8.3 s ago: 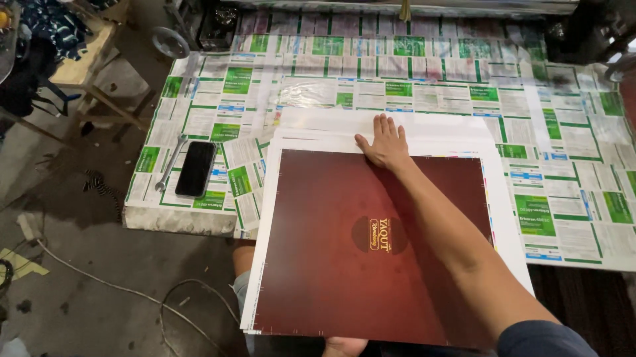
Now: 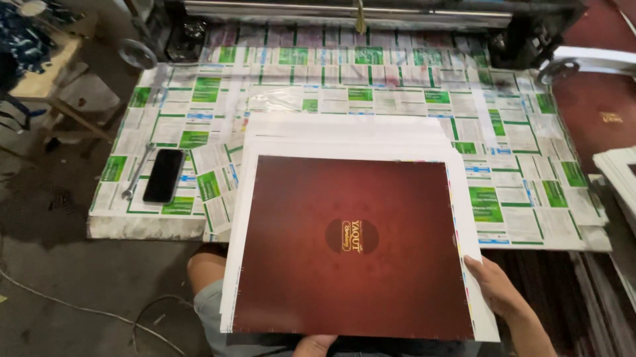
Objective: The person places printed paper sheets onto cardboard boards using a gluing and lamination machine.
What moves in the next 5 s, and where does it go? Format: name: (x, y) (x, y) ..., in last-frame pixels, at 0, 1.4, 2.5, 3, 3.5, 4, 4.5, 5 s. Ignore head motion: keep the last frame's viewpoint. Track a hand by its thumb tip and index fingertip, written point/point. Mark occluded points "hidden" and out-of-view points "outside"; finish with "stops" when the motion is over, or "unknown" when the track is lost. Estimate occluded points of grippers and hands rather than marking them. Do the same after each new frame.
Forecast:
stack of maroon printed sheets with white borders: (352, 226) (353, 228) (353, 197) (343, 124) (340, 120) (343, 113) (344, 123) (344, 123)
right hand: (467, 259)/(455, 255) (467, 263)/(455, 270) (474, 223)/(453, 225) (444, 144)/(430, 153) (433, 141)/(450, 157) (436, 115)/(444, 105) (412, 143)/(432, 117) (414, 195)/(441, 164)

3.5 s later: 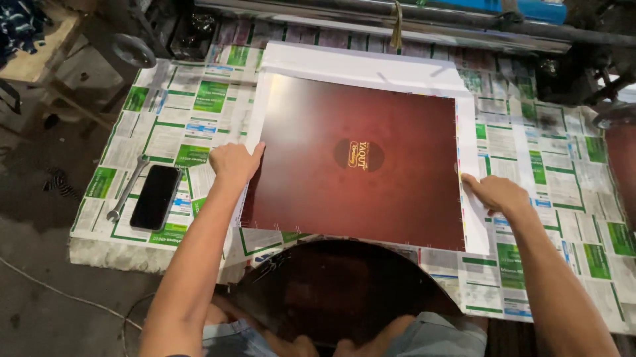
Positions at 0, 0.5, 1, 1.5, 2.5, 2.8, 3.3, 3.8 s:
left hand: (262, 144)/(240, 161) (266, 143)/(246, 113) (268, 154)/(253, 129) (279, 233)/(260, 199) (269, 233)/(254, 208) (258, 233)/(249, 213) (258, 235)/(257, 197) (287, 245)/(264, 192)
right hand: (466, 177)/(484, 196) (479, 151)/(488, 136) (443, 181)/(473, 154) (437, 249)/(478, 218) (441, 248)/(469, 224) (439, 253)/(469, 227) (432, 261)/(466, 228) (432, 259)/(480, 227)

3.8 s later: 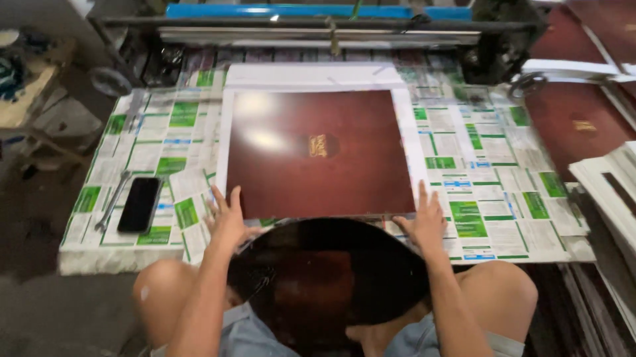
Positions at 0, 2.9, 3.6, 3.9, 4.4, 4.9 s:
left hand: (265, 230)/(238, 186) (298, 229)/(278, 187) (316, 221)/(299, 186) (316, 221)/(298, 187) (262, 169)/(233, 147) (234, 174)/(212, 158)

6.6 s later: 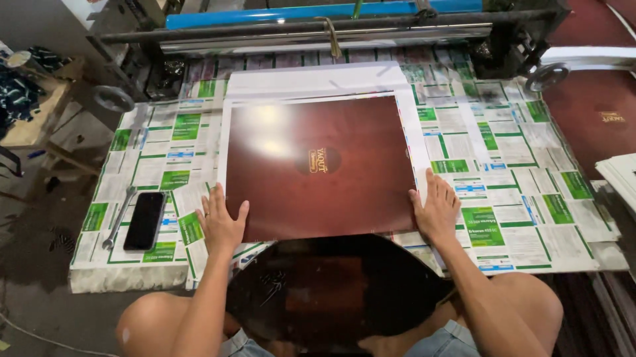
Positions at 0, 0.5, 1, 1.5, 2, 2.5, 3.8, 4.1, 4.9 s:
left hand: (246, 204)/(216, 182) (246, 203)/(215, 183) (248, 202)/(218, 177) (308, 191)/(292, 160) (309, 191)/(290, 159) (307, 192)/(289, 162) (306, 193)/(287, 165) stops
right hand: (412, 192)/(431, 169) (410, 193)/(429, 170) (402, 187)/(422, 160) (328, 178)/(342, 148) (328, 180)/(343, 150) (327, 181)/(348, 149) (327, 181)/(342, 153) stops

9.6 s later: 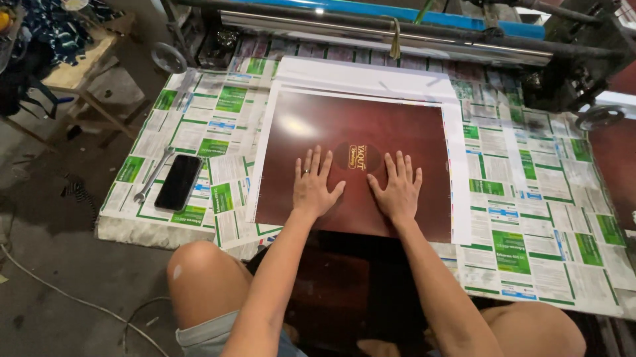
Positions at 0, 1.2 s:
left hand: (342, 183)/(328, 150) (277, 157)/(266, 137)
right hand: (370, 177)/(389, 154) (353, 73)/(369, 62)

